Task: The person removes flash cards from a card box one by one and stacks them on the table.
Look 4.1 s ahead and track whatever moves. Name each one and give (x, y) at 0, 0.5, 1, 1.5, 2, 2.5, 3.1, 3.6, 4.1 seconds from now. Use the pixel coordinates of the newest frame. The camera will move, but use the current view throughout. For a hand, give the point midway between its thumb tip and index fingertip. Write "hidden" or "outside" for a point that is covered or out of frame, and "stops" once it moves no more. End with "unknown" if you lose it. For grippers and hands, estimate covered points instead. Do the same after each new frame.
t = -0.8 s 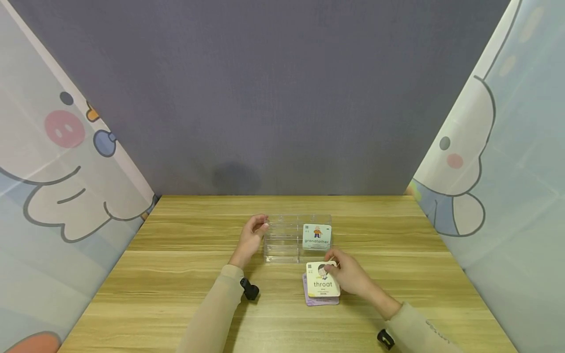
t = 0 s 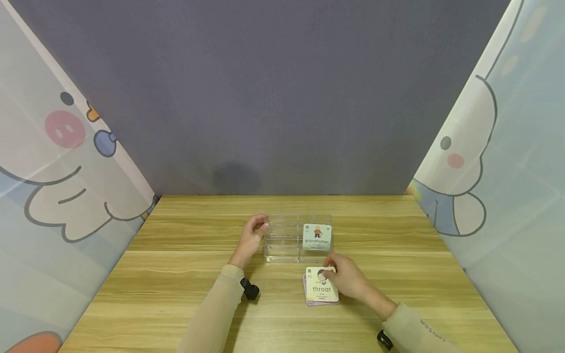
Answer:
right hand: (325, 277) (324, 282) (324, 285) (323, 284) (325, 270) (328, 251) (330, 234) (325, 229) (322, 233)

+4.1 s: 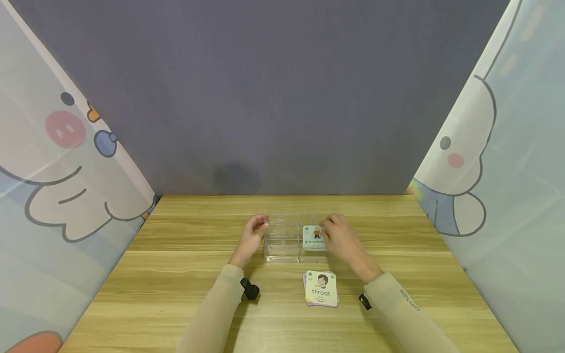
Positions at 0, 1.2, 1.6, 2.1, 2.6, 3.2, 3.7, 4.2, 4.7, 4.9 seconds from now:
right hand: (322, 233) (322, 235) (322, 233) (322, 230) (322, 228) (323, 224) (325, 222) (325, 222) (326, 225) (327, 227)

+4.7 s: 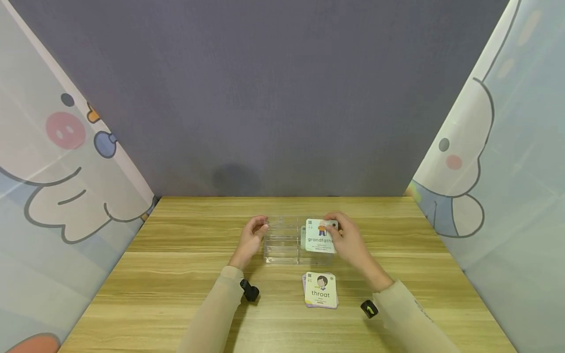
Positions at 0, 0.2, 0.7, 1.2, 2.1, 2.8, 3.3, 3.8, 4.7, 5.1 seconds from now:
light blue "grandfather" flash card: (321, 235) (321, 237) (323, 244) (323, 253) (322, 268) (322, 276) (321, 280) (321, 285) (321, 291) (321, 291)
right hand: (326, 226) (326, 229) (327, 235) (327, 244) (325, 261) (324, 268) (323, 272) (322, 278) (322, 287) (322, 285)

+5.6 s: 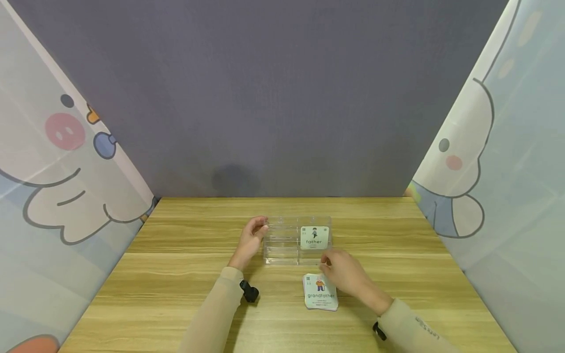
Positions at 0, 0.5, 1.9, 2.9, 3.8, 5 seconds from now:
right hand: (322, 273) (322, 261) (326, 231) (320, 231) (319, 235) (324, 230)

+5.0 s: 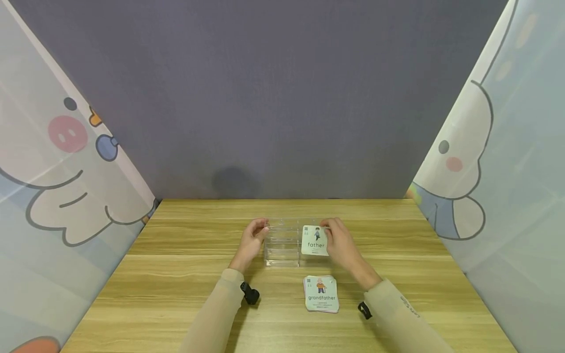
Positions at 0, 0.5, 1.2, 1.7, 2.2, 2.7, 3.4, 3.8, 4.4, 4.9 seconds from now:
light green "father" flash card: (316, 240) (317, 241) (319, 243) (319, 247) (320, 253) (322, 259) (322, 268) (322, 276) (322, 282) (322, 288)
right hand: (324, 231) (325, 232) (326, 235) (327, 237) (327, 242) (330, 249) (329, 260) (328, 267) (327, 274) (326, 279)

